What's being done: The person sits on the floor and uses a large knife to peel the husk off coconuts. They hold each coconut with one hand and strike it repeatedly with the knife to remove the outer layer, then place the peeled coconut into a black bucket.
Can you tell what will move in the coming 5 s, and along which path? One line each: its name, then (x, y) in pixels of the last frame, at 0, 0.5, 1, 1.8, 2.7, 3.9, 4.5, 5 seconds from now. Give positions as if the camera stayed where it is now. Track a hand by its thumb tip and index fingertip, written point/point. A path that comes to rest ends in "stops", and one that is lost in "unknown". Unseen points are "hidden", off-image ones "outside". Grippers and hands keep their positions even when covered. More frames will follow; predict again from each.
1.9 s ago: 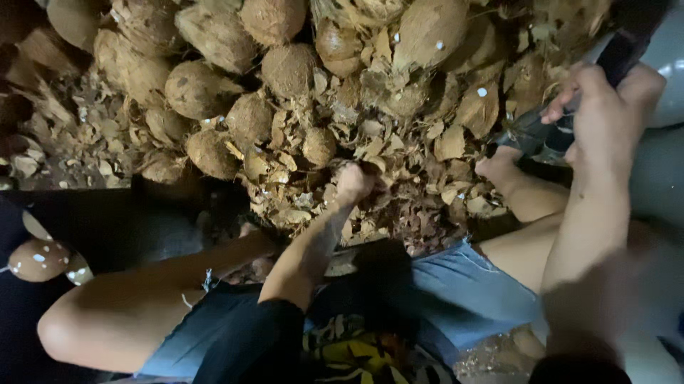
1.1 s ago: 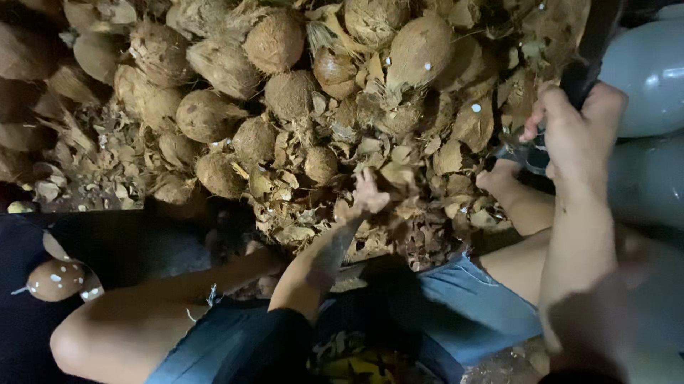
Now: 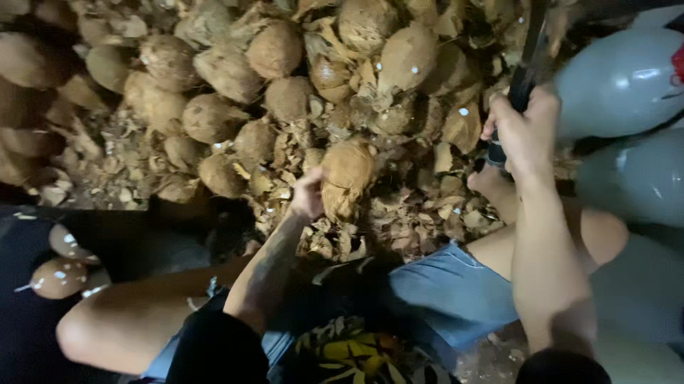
large knife with black handle: (530, 55) (370, 138) (314, 233) (365, 235) (307, 49) (312, 69) stops
brown coconut: (346, 176) (259, 182) (272, 201) (272, 196) (262, 194) (269, 243) (304, 197) (283, 189)
clump of coconut husk fiber: hidden hidden hidden hidden hidden (265, 234) (350, 97) hidden
left hand: (328, 177)/(341, 166) (210, 178)/(249, 166) (243, 184)/(247, 179) (246, 189)/(262, 185) (224, 188)/(244, 177) (280, 232)/(297, 191) (282, 200)/(306, 175) (259, 180)/(293, 173)
right hand: (494, 107)/(497, 118) (369, 192)/(375, 212) (325, 258)/(333, 274) (317, 248)/(322, 257) (309, 98)/(324, 70) (266, 141)/(278, 200) (418, 62)/(395, 85) (310, 163)/(321, 139)

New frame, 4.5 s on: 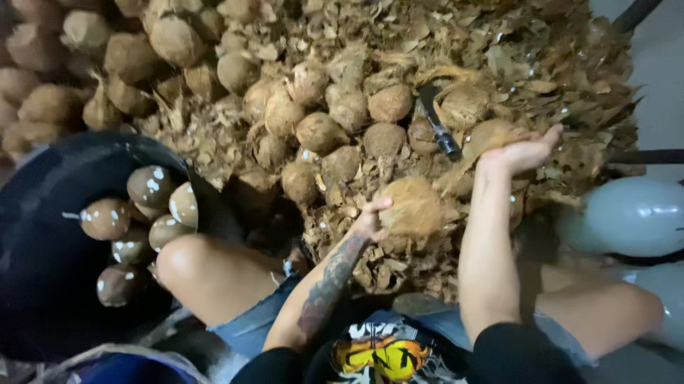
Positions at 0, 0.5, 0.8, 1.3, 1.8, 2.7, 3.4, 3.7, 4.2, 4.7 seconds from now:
large knife with black handle: (436, 118) (436, 118) (436, 118) (436, 118) (438, 92) (440, 210) (432, 227) (384, 242) (385, 240) (391, 243)
brown coconut: (410, 208) (385, 199) (383, 208) (380, 211) (386, 218) (349, 192) (356, 210) (355, 211) (356, 210) (359, 215)
left hand: (396, 203)/(414, 193) (375, 184)/(393, 190) (377, 190)/(392, 196) (369, 195)/(387, 201) (380, 204)/(391, 206) (328, 180)/(349, 177) (343, 188)/(356, 190) (345, 191)/(352, 191) (344, 189)/(354, 193) (348, 189)/(358, 193)
right hand: (564, 127)/(535, 139) (444, 176)/(457, 162) (394, 205)/(394, 209) (485, 129)/(496, 124) (427, 103)/(434, 94) (422, 246)/(428, 242) (411, 296)/(413, 295) (403, 300)/(412, 309) (398, 295)/(407, 306) (395, 285)/(406, 301)

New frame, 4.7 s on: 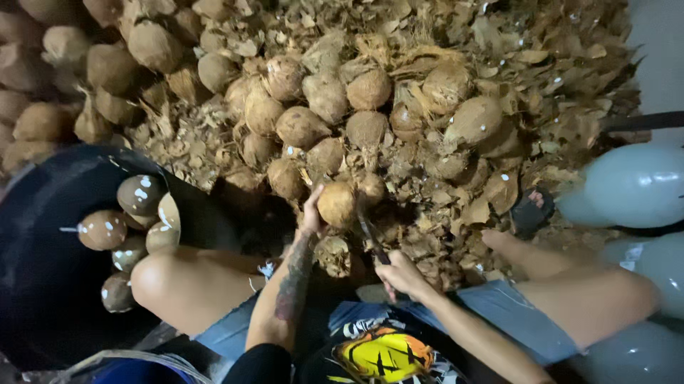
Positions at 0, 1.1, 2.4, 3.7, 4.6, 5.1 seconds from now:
large knife with black handle: (369, 230) (367, 238) (438, 252) (367, 234) (456, 306) (460, 275)
left hand: (323, 179)/(337, 182) (321, 183)/(333, 184) (307, 182)/(325, 178) (309, 179)/(327, 177) (318, 185)/(331, 187) (322, 184)/(335, 182)
right hand: (372, 272)/(383, 288) (377, 290)/(384, 301) (393, 262)/(405, 276) (373, 276)/(381, 287) (383, 281)/(388, 286) (397, 281)/(403, 284)

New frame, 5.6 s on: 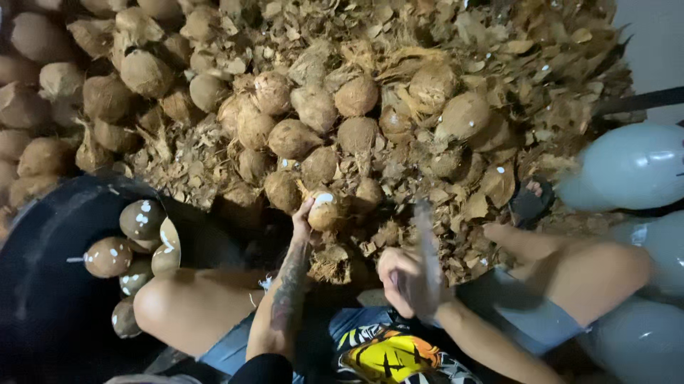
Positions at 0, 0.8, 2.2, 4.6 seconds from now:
large knife with black handle: (426, 254) (389, 255) (438, 303) (367, 242)
right hand: (401, 268)/(398, 268) (383, 280)/(394, 294) (384, 283)/(392, 289) (379, 280)/(385, 289)

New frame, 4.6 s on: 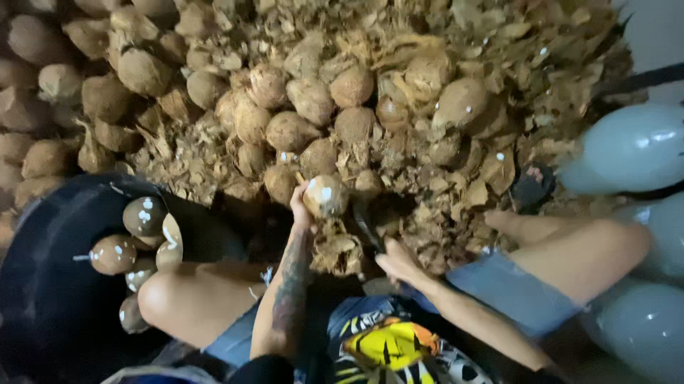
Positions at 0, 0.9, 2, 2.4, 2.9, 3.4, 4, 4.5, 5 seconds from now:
large knife with black handle: (368, 229) (417, 276) (441, 277) (359, 227) (378, 245) (456, 289) (358, 220) (369, 219) (410, 284)
brown coconut: (326, 197) (329, 207) (337, 201) (329, 202) (347, 198) (334, 201) (333, 200) (331, 206) (331, 208)
left hand: (307, 182)/(320, 179) (309, 186)/(328, 186) (320, 184)/(337, 184) (319, 179)/(331, 176) (350, 200)/(349, 179) (320, 184)/(339, 187) (318, 185)/(337, 186) (316, 188)/(333, 189) (316, 192)/(334, 192)
right hand: (380, 266)/(386, 274) (371, 263)/(377, 258) (381, 267)/(385, 270) (378, 271)/(385, 266) (369, 284)/(376, 282) (383, 274)/(383, 282) (376, 256)/(381, 266) (384, 268)/(391, 271) (383, 265)/(384, 271)

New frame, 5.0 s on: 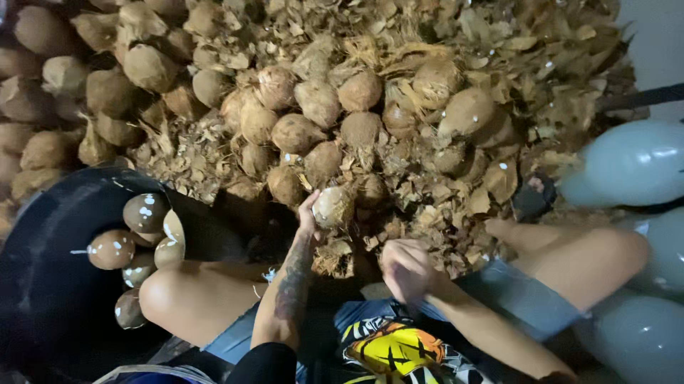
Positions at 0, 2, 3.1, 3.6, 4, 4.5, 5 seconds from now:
large knife with black handle: (411, 288) (371, 223) (364, 223) (365, 220) (456, 295) (445, 270) (428, 248)
brown coconut: (333, 208) (335, 194) (340, 199) (340, 199) (335, 204) stops
left hand: (319, 191)/(337, 193) (319, 178)/(333, 177) (327, 184)/(339, 186) (328, 183)/(345, 184) (322, 185)/(338, 186) (315, 181)/(334, 183) (315, 180)/(332, 183)
right hand: (385, 268)/(386, 273) (380, 268)/(383, 267) (386, 265)/(389, 268) (364, 255)/(382, 266) (385, 264)/(391, 274) (385, 260)/(389, 267) (404, 251)/(407, 256)

